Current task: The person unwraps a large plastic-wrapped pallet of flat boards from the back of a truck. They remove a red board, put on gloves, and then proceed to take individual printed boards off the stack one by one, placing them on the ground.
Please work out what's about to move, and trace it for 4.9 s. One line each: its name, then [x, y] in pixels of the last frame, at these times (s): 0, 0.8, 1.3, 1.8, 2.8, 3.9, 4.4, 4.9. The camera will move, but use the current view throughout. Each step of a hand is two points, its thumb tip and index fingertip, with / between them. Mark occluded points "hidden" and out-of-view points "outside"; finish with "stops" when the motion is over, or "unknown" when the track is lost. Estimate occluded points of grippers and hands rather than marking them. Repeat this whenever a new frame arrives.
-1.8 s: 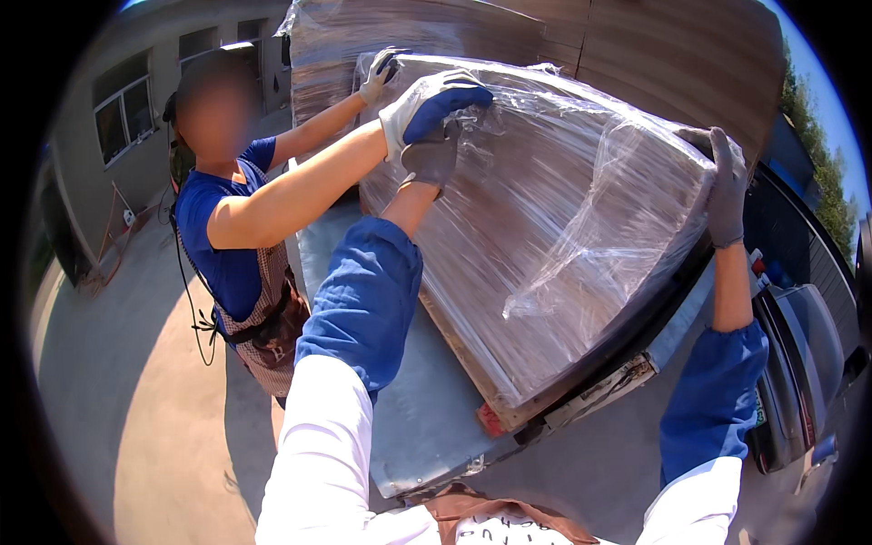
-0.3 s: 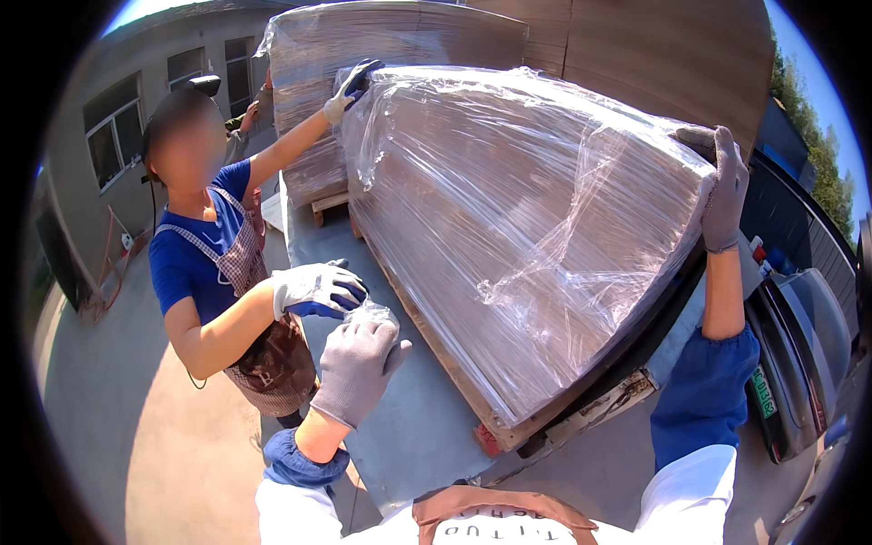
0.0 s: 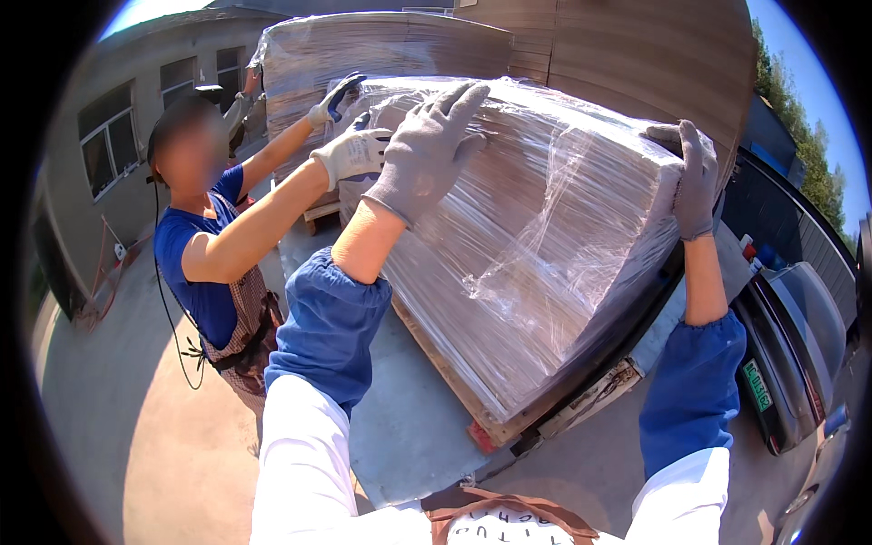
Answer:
clear plastic stretch wrap: [511, 225] [507, 252] [507, 216] [492, 181] [512, 172] [490, 185] [541, 192] [539, 177]
small scrap of clear plastic: [377, 317] [398, 304] stops
left hand: [481, 135]/[482, 95] [501, 170]/[500, 157] [502, 183]/[496, 170] [441, 221]/[449, 209] [574, 206]/[570, 198] [543, 261]/[544, 253] [613, 276]/[609, 271] [578, 268]/[576, 267]
right hand: [672, 147]/[677, 120] [565, 171]/[573, 134] [525, 173]/[531, 161] [476, 286]/[479, 263] [585, 195]/[591, 194] [572, 262]/[570, 250] [643, 278]/[648, 284] [600, 267]/[600, 268]

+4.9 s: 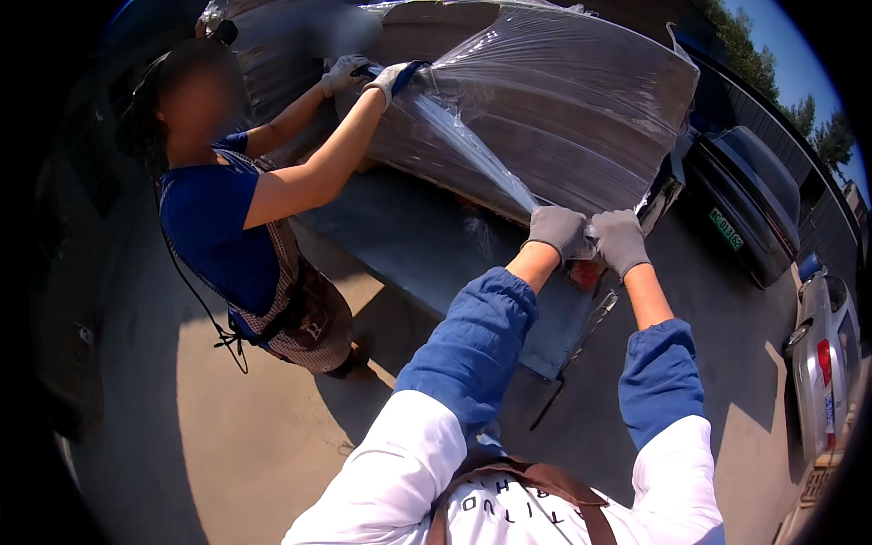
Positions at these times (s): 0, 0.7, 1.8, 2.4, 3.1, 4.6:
clear plastic stretch wrap: [518, 143] [486, 126] [474, 160] [416, 152] [454, 106] [427, 103]
left hand: [580, 234]/[575, 230] [540, 236]/[536, 232] [488, 239]/[487, 228] [421, 247]/[420, 198] [461, 108]/[452, 103] [388, 270]/[393, 247]
right hand: [598, 230]/[598, 230] [563, 191]/[565, 153] [538, 239]/[542, 241] [448, 336]/[458, 318] [485, 92]/[485, 80] [671, 369]/[667, 370]

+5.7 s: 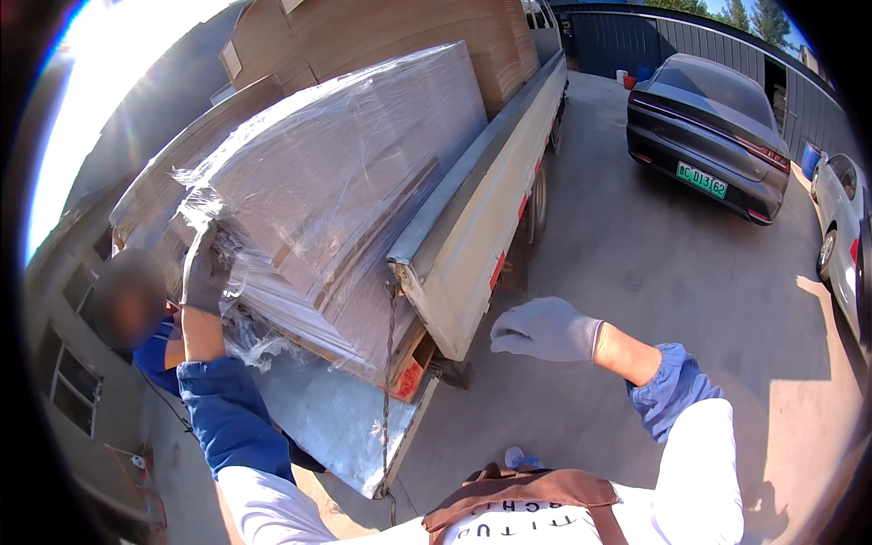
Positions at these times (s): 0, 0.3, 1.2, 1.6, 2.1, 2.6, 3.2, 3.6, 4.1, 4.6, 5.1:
clear plastic stretch wrap: [320, 177] [305, 200] [365, 376] [395, 382] [390, 355] [412, 292] [468, 151] [488, 216] [535, 128] [575, 138] [572, 100]
left hand: [213, 227]/[219, 223] [171, 249]/[174, 243] [232, 481]/[238, 470] [239, 336]/[247, 333] [241, 441]/[240, 415] [285, 406]/[276, 395] [326, 402]/[294, 384] [374, 303]/[356, 272] [376, 302]/[353, 284] [333, 335]/[310, 310] [325, 365]/[295, 346]
right hand: [503, 343]/[502, 334] [445, 317]/[446, 310] [401, 395]/[369, 371] [405, 409]/[379, 350] [305, 436]/[311, 375] [301, 249]/[291, 269] [539, 59]/[541, 71] [504, 260]/[487, 234] [611, 104]/[608, 104] [553, 221]/[547, 207] [552, 131]/[551, 122]

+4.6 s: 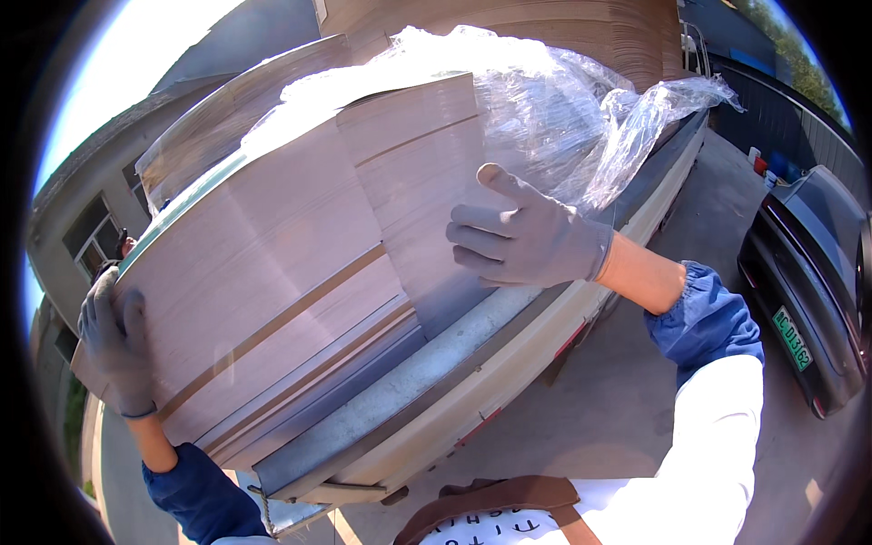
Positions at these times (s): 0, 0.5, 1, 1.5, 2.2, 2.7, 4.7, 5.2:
clear plastic stretch wrap: [572, 116] [622, 82] [161, 470] stops
left hand: [122, 296]/[109, 271] [109, 315]/[93, 292] [158, 365]/[118, 338] [281, 509]/[255, 496] [309, 512]/[315, 504] [314, 516]/[323, 513] [319, 514]/[331, 518] [324, 516]/[331, 515]
right hand: [495, 251]/[483, 225] [584, 122]/[586, 110] [489, 137]/[479, 102] [184, 305]/[156, 266] [179, 312]/[153, 270] [160, 320]/[138, 282] [181, 259]/[161, 236] [165, 273]/[162, 239]

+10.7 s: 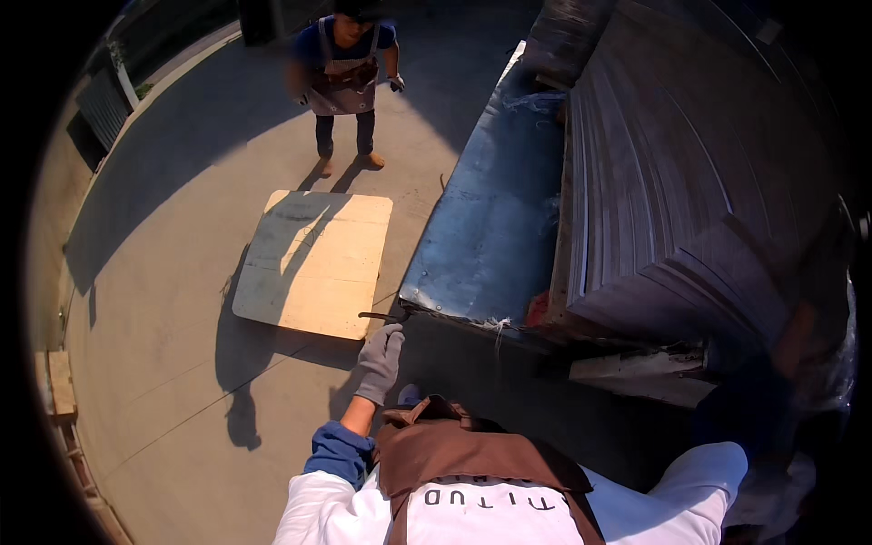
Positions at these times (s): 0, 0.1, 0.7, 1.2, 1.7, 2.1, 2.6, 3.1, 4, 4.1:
bundle of printed boards: [763, 123] [763, 123] [763, 123] [766, 112] [783, 102] [778, 90] [769, 99] [755, 90] [765, 96] [766, 97]
left hand: [395, 335]/[396, 330] [400, 296]/[399, 288] [685, 105]/[706, 35] [697, 87]/[731, 17] [703, 110]/[741, 26] [720, 71]/[742, 23] [714, 81]/[738, 31] [713, 72]/[723, 25] [724, 86]/[741, 53] [725, 84]/[742, 51]

